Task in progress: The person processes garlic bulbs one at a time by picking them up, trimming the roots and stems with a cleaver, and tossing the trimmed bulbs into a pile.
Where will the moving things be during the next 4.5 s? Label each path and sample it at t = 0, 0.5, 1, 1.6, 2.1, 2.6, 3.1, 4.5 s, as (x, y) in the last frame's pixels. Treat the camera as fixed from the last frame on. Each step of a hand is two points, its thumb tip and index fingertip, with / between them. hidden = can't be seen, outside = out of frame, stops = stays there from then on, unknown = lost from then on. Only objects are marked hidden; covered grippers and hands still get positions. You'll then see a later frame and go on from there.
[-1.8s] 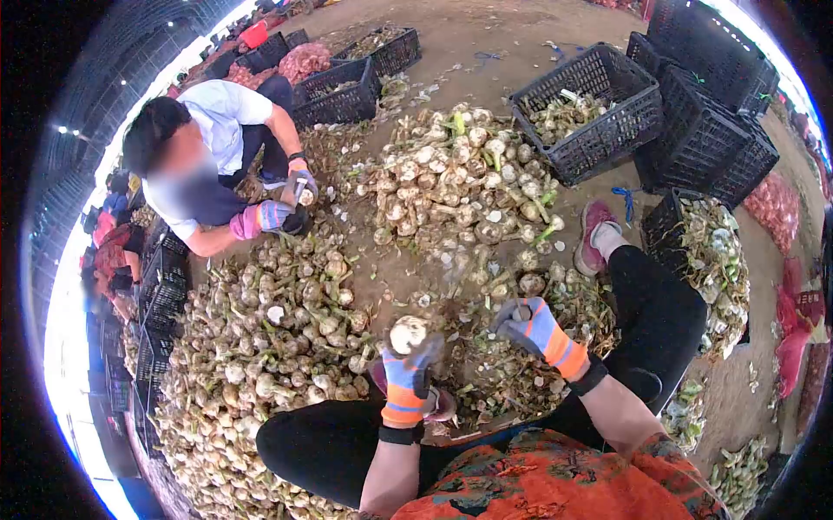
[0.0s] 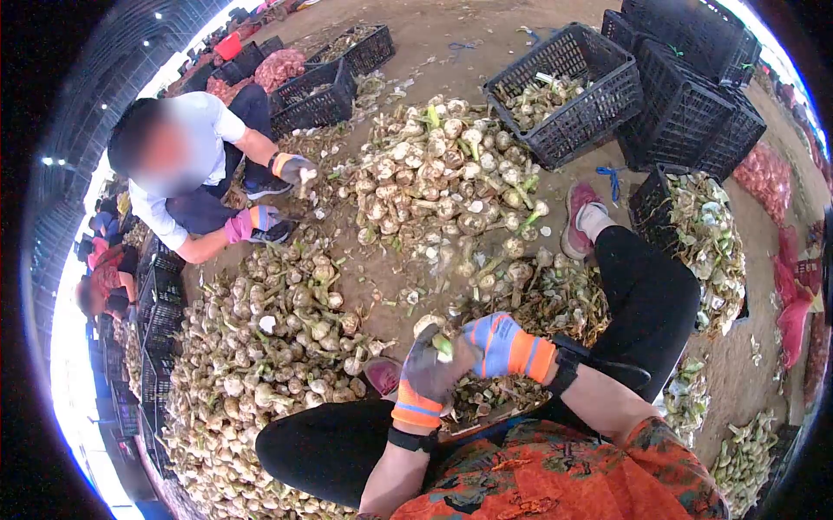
metal cleaver: (458, 354) (582, 229) (574, 241) (554, 233) (594, 237) (457, 375) (443, 376) (493, 324)
garlic bulb: hidden hidden hidden (420, 270) (484, 307) (448, 341) (453, 345) (300, 359)
left hand: (427, 334)/(435, 335) (343, 316)/(335, 311) (378, 265)/(351, 262) (433, 275)/(412, 262) (496, 309)/(476, 298) (446, 346)/(439, 319) (454, 344)/(459, 334) (302, 348)/(306, 357)
right hand: (472, 357)/(472, 339) (532, 288)/(535, 286) (542, 284)/(542, 290) (517, 287)/(518, 285) (544, 305)/(550, 304) (503, 385)/(505, 366) (492, 384)/(494, 364) (493, 314)/(491, 315)

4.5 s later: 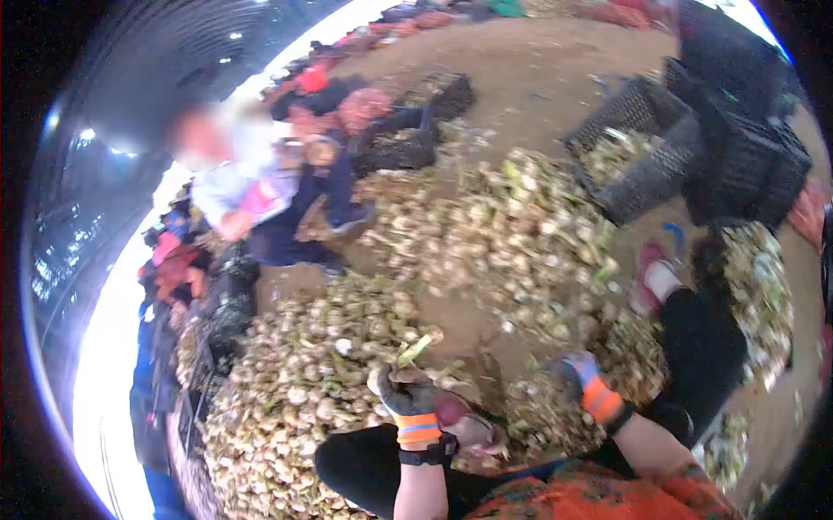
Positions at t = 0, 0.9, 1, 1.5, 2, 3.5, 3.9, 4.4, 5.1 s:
metal cleaver: (557, 369) (621, 309) (663, 279) (646, 279) (605, 316) (513, 412) (543, 383) (513, 396) (506, 414)
garlic bulb: hidden hidden hidden hidden (535, 335) (520, 390) (519, 393) (506, 378) (517, 391)
left hand: (385, 371)/(387, 379) (341, 374)/(356, 364) (385, 341)/(398, 333) (529, 337)/(522, 327) (541, 344)/(534, 321) (511, 382)/(523, 380) (534, 403)/(518, 380) (513, 383)/(503, 369) (526, 401)/(520, 386)
right hand: (559, 361)/(556, 361) (617, 306)/(608, 317) (627, 306)/(617, 310) (607, 309)/(600, 311) (596, 346)/(593, 341) (552, 422)/(556, 404) (562, 397)/(566, 381) (539, 412)/(544, 400) (547, 425)/(551, 408)

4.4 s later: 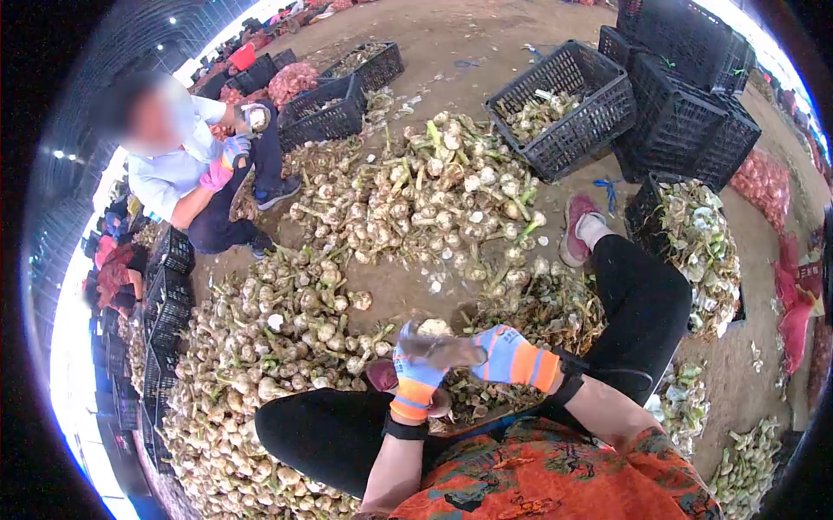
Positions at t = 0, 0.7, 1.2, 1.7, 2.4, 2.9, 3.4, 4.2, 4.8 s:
metal cleaver: (442, 351) (439, 371) (477, 291) (434, 369) (476, 286) (456, 339) (581, 233) (461, 315) (426, 368)
garlic bulb: (433, 333) (447, 346) (431, 338) (442, 344) (449, 345) (415, 332) hidden hidden hidden
garlic bulb: hidden hidden hidden hidden hidden hidden (437, 272) (435, 292) (430, 344)
left hand: (440, 337)/(429, 323) (457, 355)/(449, 340) (455, 349)/(432, 327) (437, 343)/(442, 336) (467, 351)/(452, 332) (433, 340)/(438, 336) (452, 274)/(440, 266) (425, 288)/(432, 274) (439, 347)/(432, 334)
right hand: (472, 365)/(475, 352) (483, 379)/(486, 361) (488, 329)/(493, 319) (482, 373)/(483, 359) (490, 324)/(496, 316) (469, 359)/(474, 352) (531, 281)/(530, 291) (491, 331)/(497, 319) (466, 378)/(471, 357)

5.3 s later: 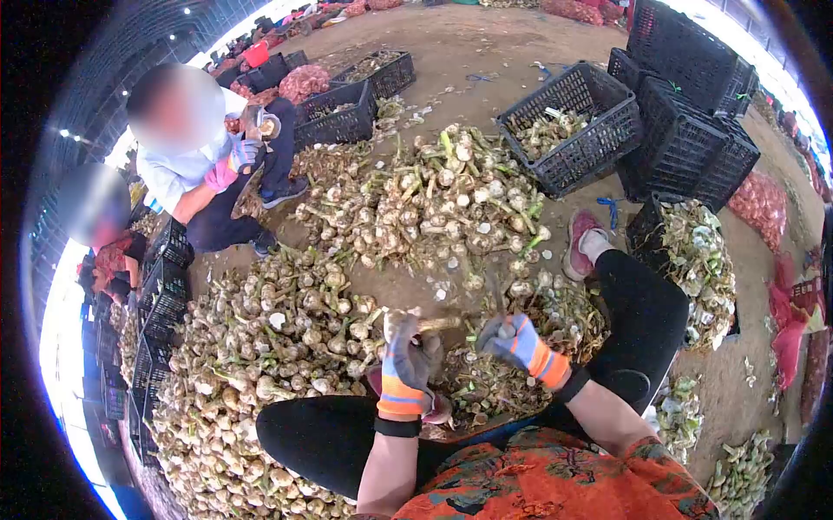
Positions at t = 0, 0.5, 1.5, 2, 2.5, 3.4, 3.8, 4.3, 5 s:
metal cleaver: (496, 296) (541, 292) (458, 357) (453, 374) (505, 301) (607, 251) (602, 250) (462, 352) (440, 363)
garlic bulb: (398, 325) (312, 325) hidden hidden hidden hidden hidden hidden hidden
garlic bulb: hidden hidden (455, 320) (462, 347) (428, 329) hidden hidden hidden hidden
garlic bulb: hidden hidden hidden hidden hidden hidden (476, 294) (438, 327) (443, 339)
left hand: (421, 331)/(417, 320) (333, 333)/(332, 321) (448, 317)/(450, 304) (470, 362)/(464, 339) (437, 325)/(442, 319) (462, 299)/(451, 288) (488, 297)/(481, 290) (449, 340)/(440, 318) (427, 345)/(435, 327)
right hand: (488, 338)/(486, 329) (522, 304)/(516, 314) (501, 367)/(502, 349) (496, 385)/(500, 368) (502, 335)/(500, 331) (562, 280)/(562, 290) (560, 279)/(554, 279) (495, 364)/(497, 353) (482, 374)/(487, 356)

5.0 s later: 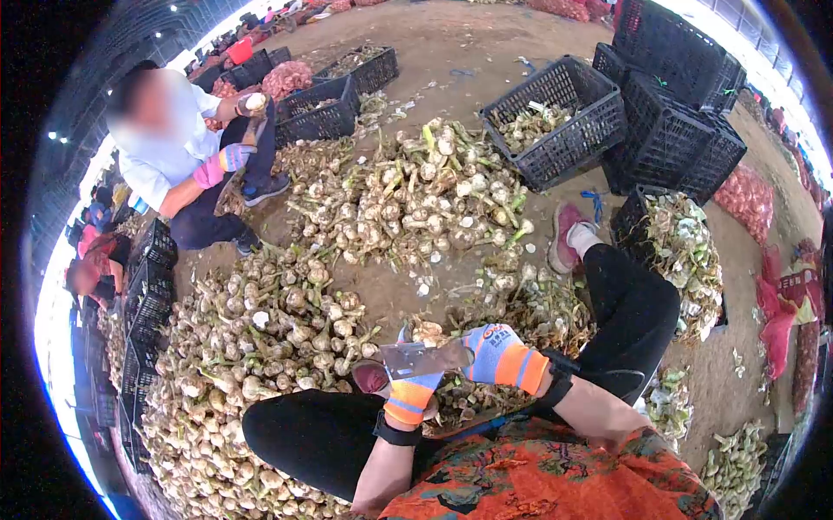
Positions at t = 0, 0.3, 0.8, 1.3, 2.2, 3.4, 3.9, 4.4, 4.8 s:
metal cleaver: (424, 359) (425, 364) (467, 317) (637, 224) (451, 348) (434, 371) (469, 292) (426, 379) (435, 375)
garlic bulb: (427, 334) (428, 335) (395, 322) hidden hidden hidden hidden hidden hidden
garlic bulb: hidden hidden hidden hidden (444, 318) (429, 341) (442, 360) (429, 346) (433, 350)
left hand: (411, 341)/(419, 322) (416, 345)/(417, 324) (416, 325)/(414, 322) (307, 300)/(317, 287) (433, 321)/(432, 299) (451, 365)/(420, 332) (469, 382)/(442, 341) (399, 342)/(429, 330) (449, 364)/(426, 331)
right hand: (467, 369)/(472, 351) (471, 365)/(477, 348) (462, 355)/(459, 351) (571, 274)/(578, 271) (497, 360)/(497, 342) (472, 375)/(471, 354) (478, 318)/(490, 306) (476, 375)/(476, 359) (479, 362)/(482, 345)

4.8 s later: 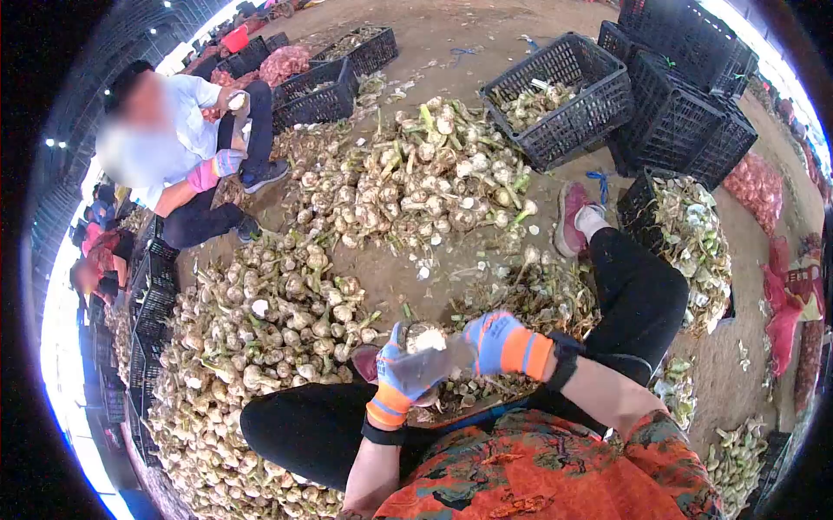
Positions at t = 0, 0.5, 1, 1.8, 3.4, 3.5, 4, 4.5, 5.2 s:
metal cleaver: (431, 365) (462, 297) (482, 308) (675, 205) (466, 294) (445, 314) (581, 221) (604, 224) (417, 347)
garlic bulb: (426, 342) (398, 319) (386, 320) hidden hidden hidden hidden hidden hidden
garlic bulb: hidden hidden hidden (526, 254) (390, 310) (391, 311) hidden hidden hidden
garlic bulb: hidden hidden hidden hidden hidden hidden hidden (498, 250) (421, 310)
left hand: (442, 356)/(419, 321) (405, 330)/(413, 320) (357, 322)/(377, 306) (528, 267)/(520, 251) (416, 316)/(419, 312) (406, 305)/(410, 301) (286, 310)/(290, 302) (499, 259)/(487, 241) (379, 307)/(407, 293)
right hand: (476, 352)/(479, 334) (471, 322)/(463, 327) (479, 300)/(476, 309) (615, 239)/(615, 230) (468, 332)/(462, 329) (454, 343)/(448, 336) (546, 255)/(540, 269) (553, 251)/(550, 251) (470, 354)/(472, 337)

